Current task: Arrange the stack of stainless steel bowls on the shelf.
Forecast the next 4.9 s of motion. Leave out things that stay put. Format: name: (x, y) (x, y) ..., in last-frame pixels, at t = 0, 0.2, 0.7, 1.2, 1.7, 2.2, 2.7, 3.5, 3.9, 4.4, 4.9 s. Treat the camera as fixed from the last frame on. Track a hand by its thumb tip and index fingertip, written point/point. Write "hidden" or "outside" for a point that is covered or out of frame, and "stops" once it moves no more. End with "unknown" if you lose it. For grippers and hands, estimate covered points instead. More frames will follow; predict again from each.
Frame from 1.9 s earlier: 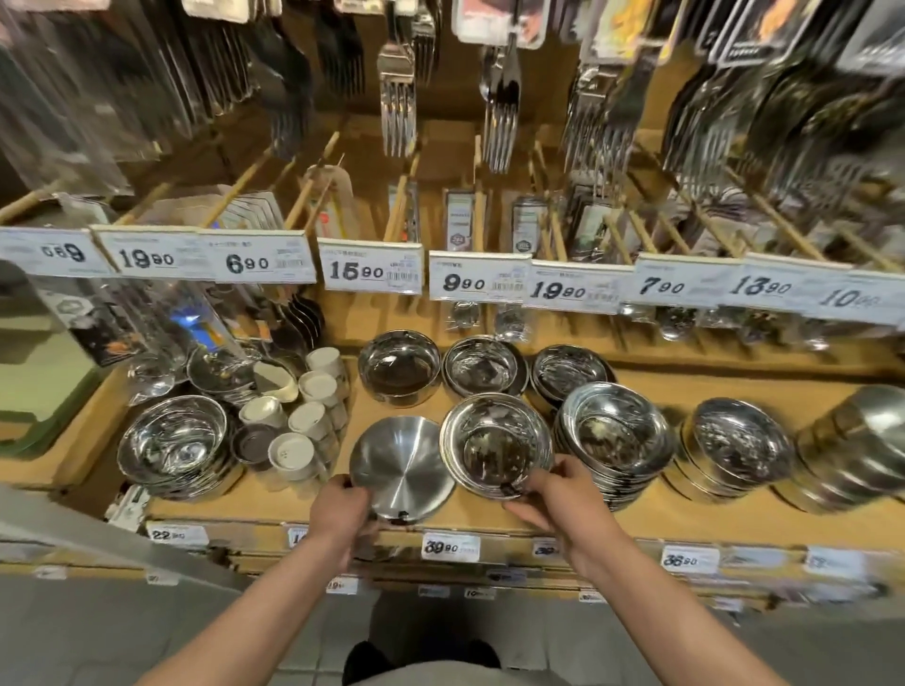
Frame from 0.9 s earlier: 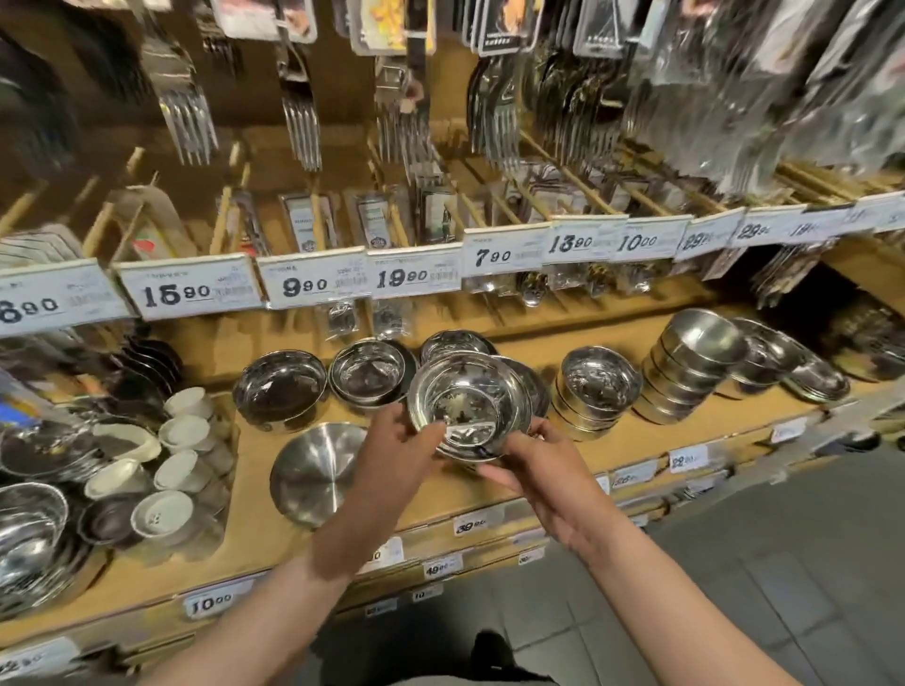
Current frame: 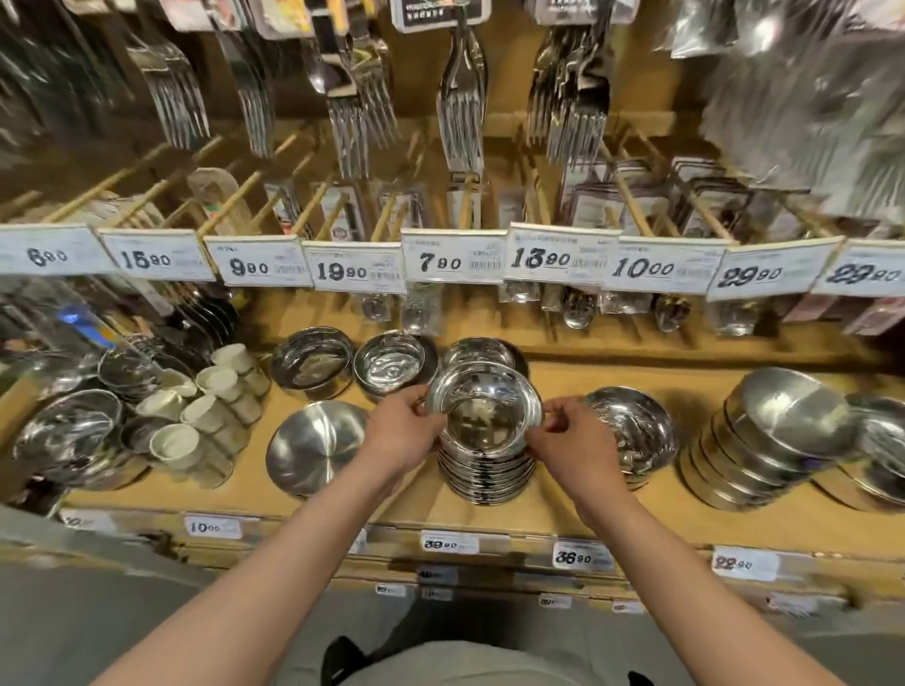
shiny straight-sided steel bowl: (390, 361) (390, 361) (390, 361) (390, 361) (390, 361) (390, 361) (392, 365) (373, 391) (394, 446) (441, 506) (418, 486)
shiny straight-sided steel bowl: (482, 349) (482, 349) (482, 349) (482, 349) (482, 349) (482, 349) (482, 349) (482, 349) (482, 349) (478, 363) (466, 363)
left hand: (442, 418)/(444, 393) (442, 418)/(439, 390) (436, 411)/(439, 392) (361, 395)/(372, 403) (288, 392)/(294, 396) (349, 367)/(344, 370) (360, 363)/(349, 350) (347, 370)/(359, 353) (373, 401)/(400, 390) (460, 363)/(443, 364) (449, 368)/(444, 351)
right hand: (526, 432)/(533, 416) (531, 435)/(533, 426) (531, 438)/(536, 433) (474, 412)/(473, 395) (378, 409)/(375, 394) (383, 409)/(386, 397) (395, 432)/(397, 417) (366, 400)/(380, 398) (395, 471)/(397, 482) (426, 537)/(438, 513) (405, 520)/(423, 491)

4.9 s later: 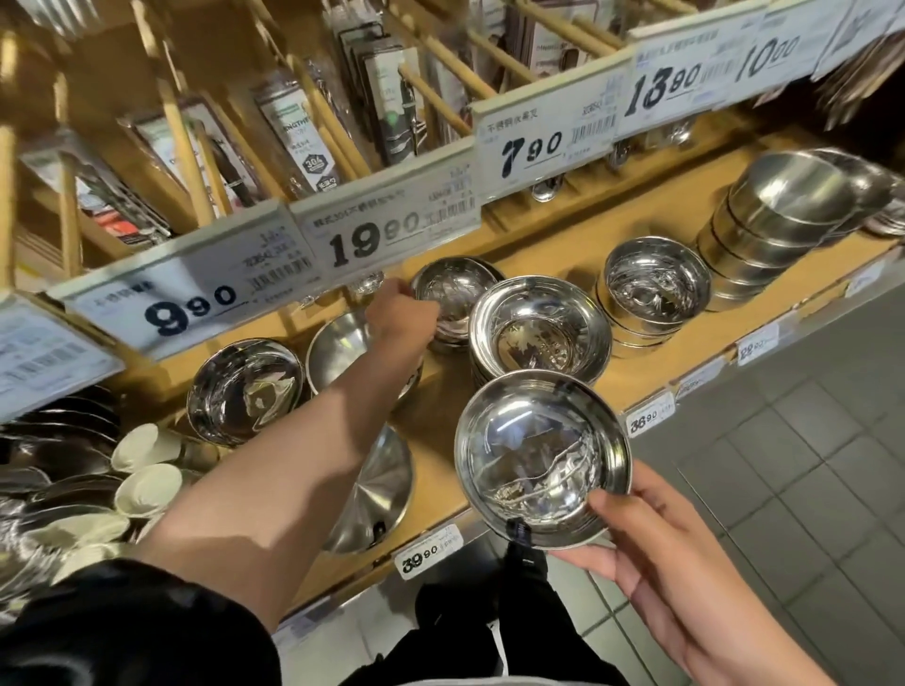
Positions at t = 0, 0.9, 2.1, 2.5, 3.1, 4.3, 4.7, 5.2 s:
shiny straight-sided steel bowl: (542, 457) (500, 443) (333, 404) (355, 424) (504, 392) (851, 470) outside outside
shiny straight-sided steel bowl: (454, 296) (325, 445) (344, 508) (367, 528) (514, 504) outside outside outside
left hand: (434, 311)/(420, 294) (286, 469)/(282, 483) (280, 481)/(301, 454) (254, 435)/(304, 448) (406, 379)/(438, 393) (790, 466)/(785, 487) outside/(878, 439) (895, 384)/outside
right hand: (588, 506)/(557, 459) (547, 494)/(536, 473) (395, 424)/(376, 449) (419, 432)/(400, 458) (592, 389)/(550, 418) outside outside outside

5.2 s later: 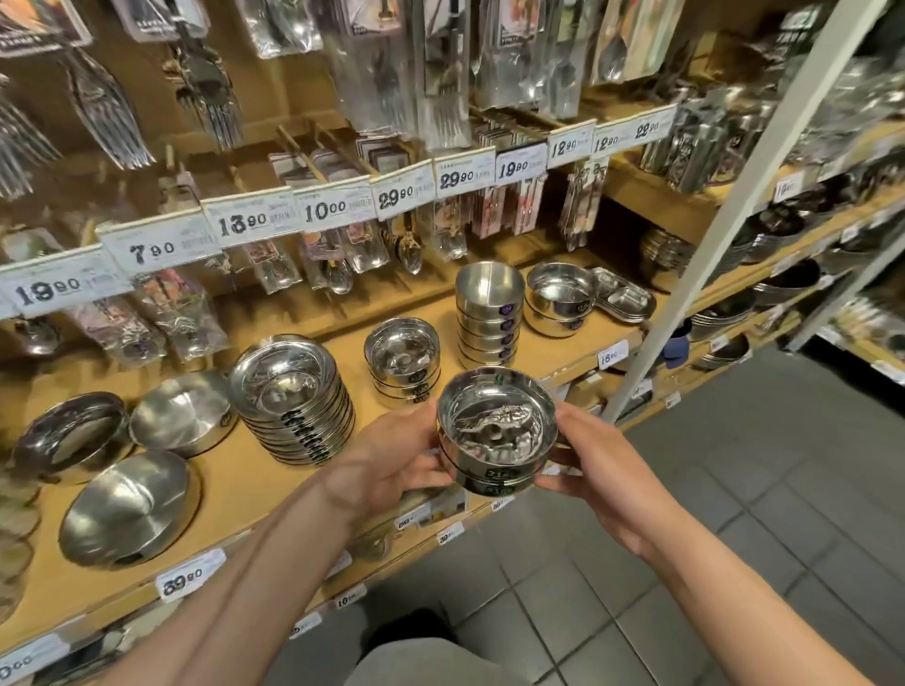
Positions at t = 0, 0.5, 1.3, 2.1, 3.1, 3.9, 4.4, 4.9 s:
shiny straight-sided steel bowl: (496, 420) (405, 315) (391, 316) stops
shiny straight-sided steel bowl: (493, 478) (414, 363) stops
left hand: (445, 395)/(465, 410) (361, 295)/(379, 308) (371, 330)/(382, 330) (367, 333)/(381, 338) (355, 313)/(385, 317) (351, 319)/(398, 318) (360, 323)/(385, 332) (364, 320)/(377, 328)
right hand: (548, 412)/(518, 404) (443, 297)/(420, 304) (415, 299)/(403, 301) (422, 305)/(408, 311) (426, 292)/(407, 303) (429, 297)/(407, 309) (429, 302)/(417, 316) (433, 306)/(424, 315)

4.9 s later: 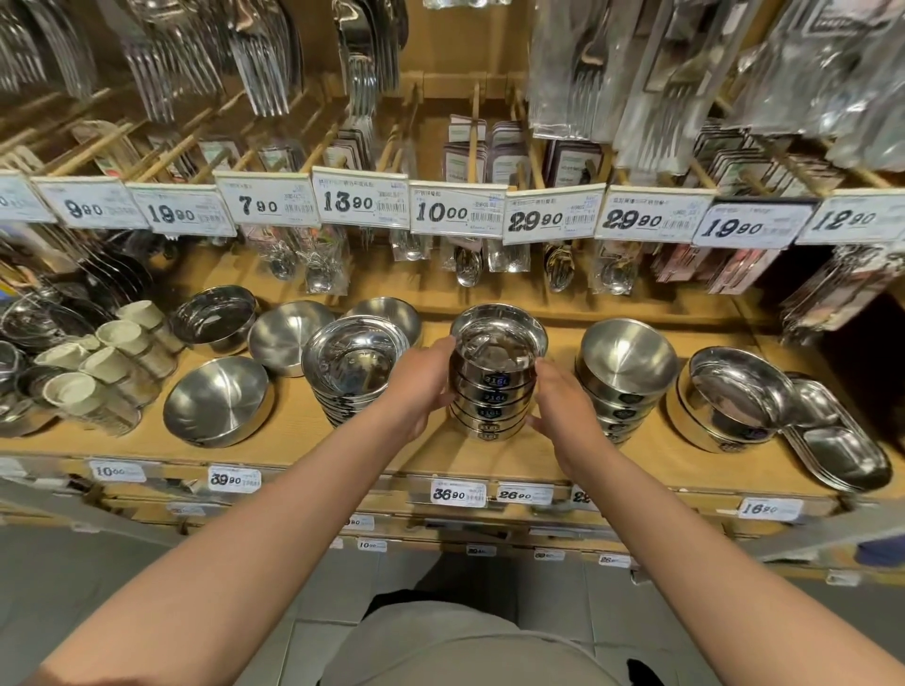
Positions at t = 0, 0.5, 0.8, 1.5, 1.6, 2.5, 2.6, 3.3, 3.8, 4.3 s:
brushed steel bowl: (219, 400) (219, 400) (219, 400) (219, 400) (219, 400) (217, 401) (213, 404) (189, 411) (175, 423) (178, 445)
brushed steel bowl: (288, 337) (288, 337) (288, 337) (288, 337) (288, 337) (296, 333) (296, 335) (292, 352) (229, 382) (205, 395)
left hand: (455, 335)/(464, 350) (382, 408)/(394, 406) (330, 447)/(341, 440) (96, 443)/(105, 440) (98, 440)/(107, 434) (176, 419)/(191, 423) (167, 423)/(185, 426) (144, 420)/(164, 425) (157, 406)/(174, 414) (137, 408)/(161, 405)
right hand: (537, 353)/(529, 354) (569, 436)/(559, 428) (570, 476)/(553, 458) (259, 455)/(242, 449) (242, 453)/(229, 442) (300, 355)/(330, 346) (296, 359)/(325, 351) (297, 374)/(315, 371) (234, 404)/(259, 390) (223, 408)/(226, 407)

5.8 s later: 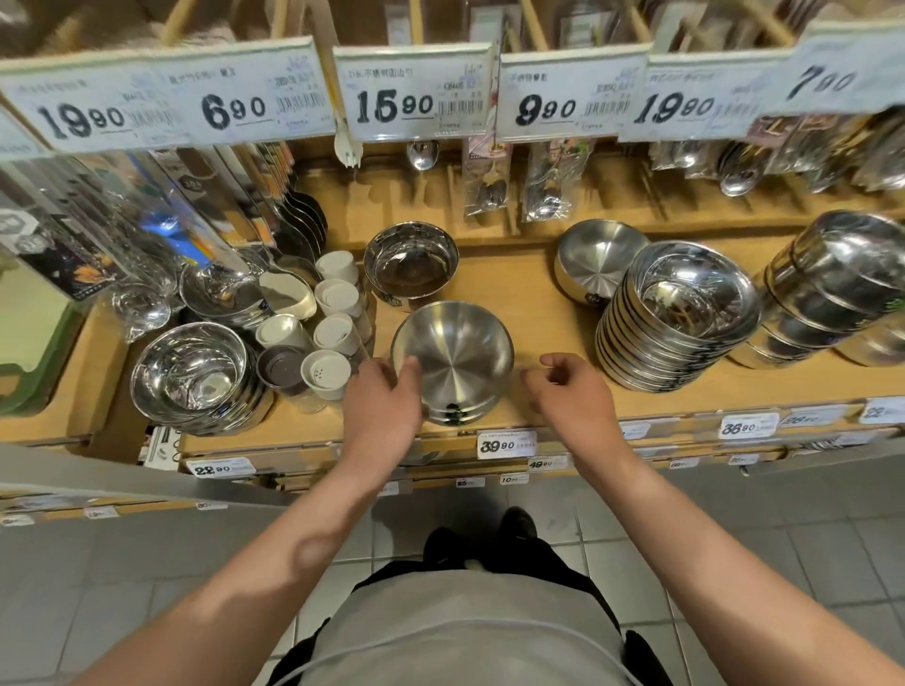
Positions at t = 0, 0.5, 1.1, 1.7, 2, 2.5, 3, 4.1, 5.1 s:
brushed steel bowl: (452, 358) (460, 386) stops
brushed steel bowl: (598, 260) (598, 260) (594, 251) (553, 271) (557, 280) (496, 314) (451, 333) (453, 345) (451, 343)
left hand: (410, 351)/(408, 373) (564, 279)/(556, 276) (572, 276)/(560, 281) (520, 289)/(529, 289) (522, 290)/(531, 288) (445, 352)/(448, 346) (397, 358)/(395, 356) (399, 365)/(397, 361) (409, 356)/(397, 365)
right hand: (525, 370)/(531, 364) (637, 371)/(631, 363) (654, 392)/(651, 381) (598, 397)/(587, 390) (596, 393)/(583, 387) (557, 333)/(544, 335) (503, 360)/(496, 358) (494, 360)/(497, 343) (501, 347)/(509, 327)

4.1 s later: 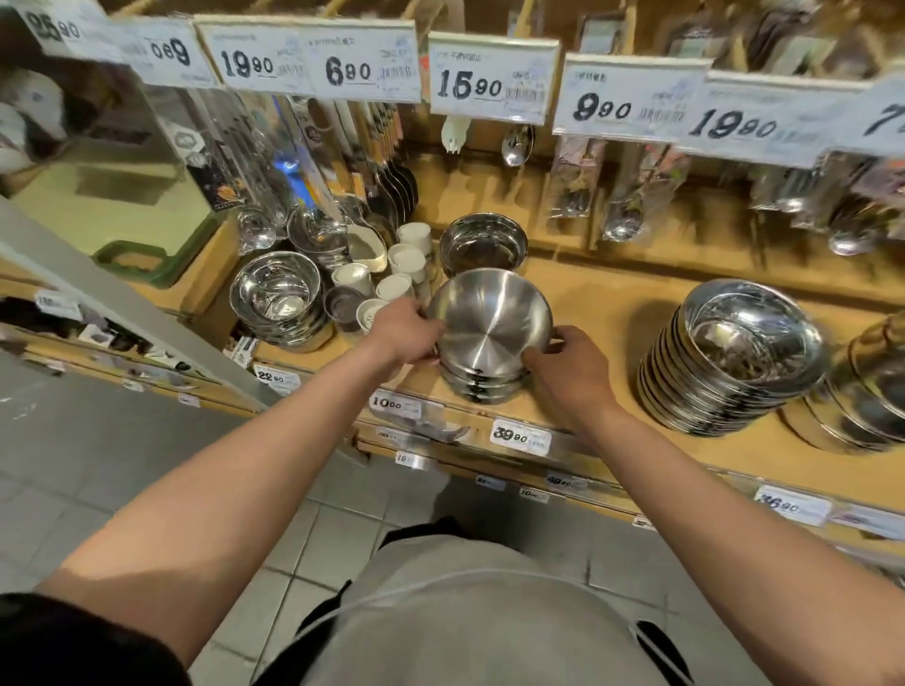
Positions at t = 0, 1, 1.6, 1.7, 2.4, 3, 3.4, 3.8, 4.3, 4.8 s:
shiny straight-sided steel bowl: (484, 245) (484, 245) (484, 245) (483, 246) (506, 219) (597, 310) outside outside outside outside
left hand: (439, 329)/(438, 325) (448, 321)/(437, 329) (434, 260)/(440, 258) (427, 265)/(435, 261) (419, 235)/(433, 233) (539, 242)/(539, 274) (811, 377)/(820, 399) outside outside (870, 498)/(852, 510)
right hand: (524, 348)/(534, 335) (536, 340)/(552, 326) (510, 246)/(517, 248) (504, 256)/(511, 259) (536, 234)/(535, 239) (650, 342)/(647, 344) outside outside outside outside

